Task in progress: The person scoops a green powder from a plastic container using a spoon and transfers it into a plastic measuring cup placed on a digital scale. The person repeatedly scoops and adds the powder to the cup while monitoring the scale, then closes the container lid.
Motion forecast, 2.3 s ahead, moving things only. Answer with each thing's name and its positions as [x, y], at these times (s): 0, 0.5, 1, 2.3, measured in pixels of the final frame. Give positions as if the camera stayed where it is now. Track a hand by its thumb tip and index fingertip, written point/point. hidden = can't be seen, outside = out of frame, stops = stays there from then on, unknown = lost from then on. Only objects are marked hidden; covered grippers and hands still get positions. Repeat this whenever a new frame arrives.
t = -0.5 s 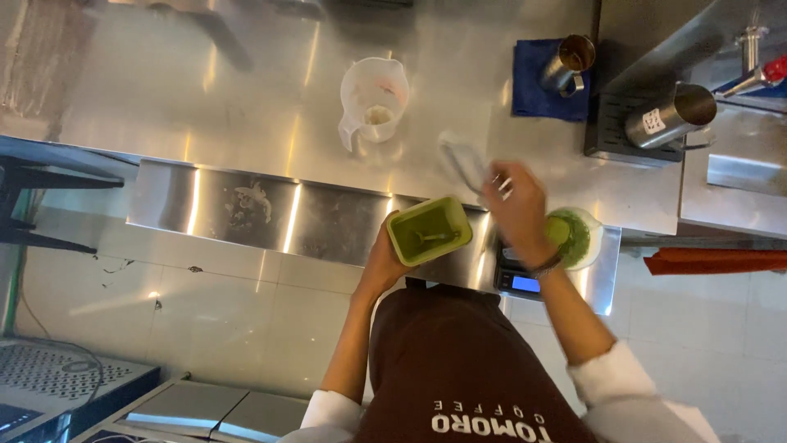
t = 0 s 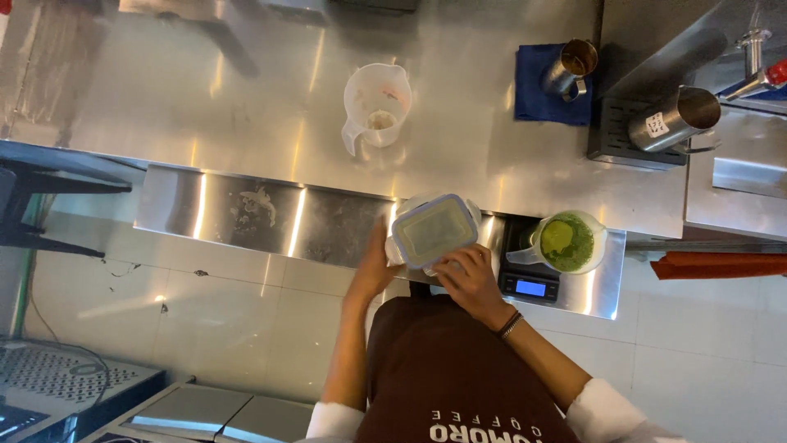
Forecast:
plastic container of green powder: [432, 235] [438, 231] [430, 229] [459, 70]
clear container lid with blue rim: [434, 230] [439, 227] [430, 225] [462, 61]
left hand: [409, 266]/[383, 211] [446, 270]/[452, 203] [445, 264]/[454, 207] [466, 126]/[413, 64]
right hand: [435, 269]/[435, 269] [471, 203]/[471, 188] [467, 210]/[463, 192] [594, 201]/[598, 168]

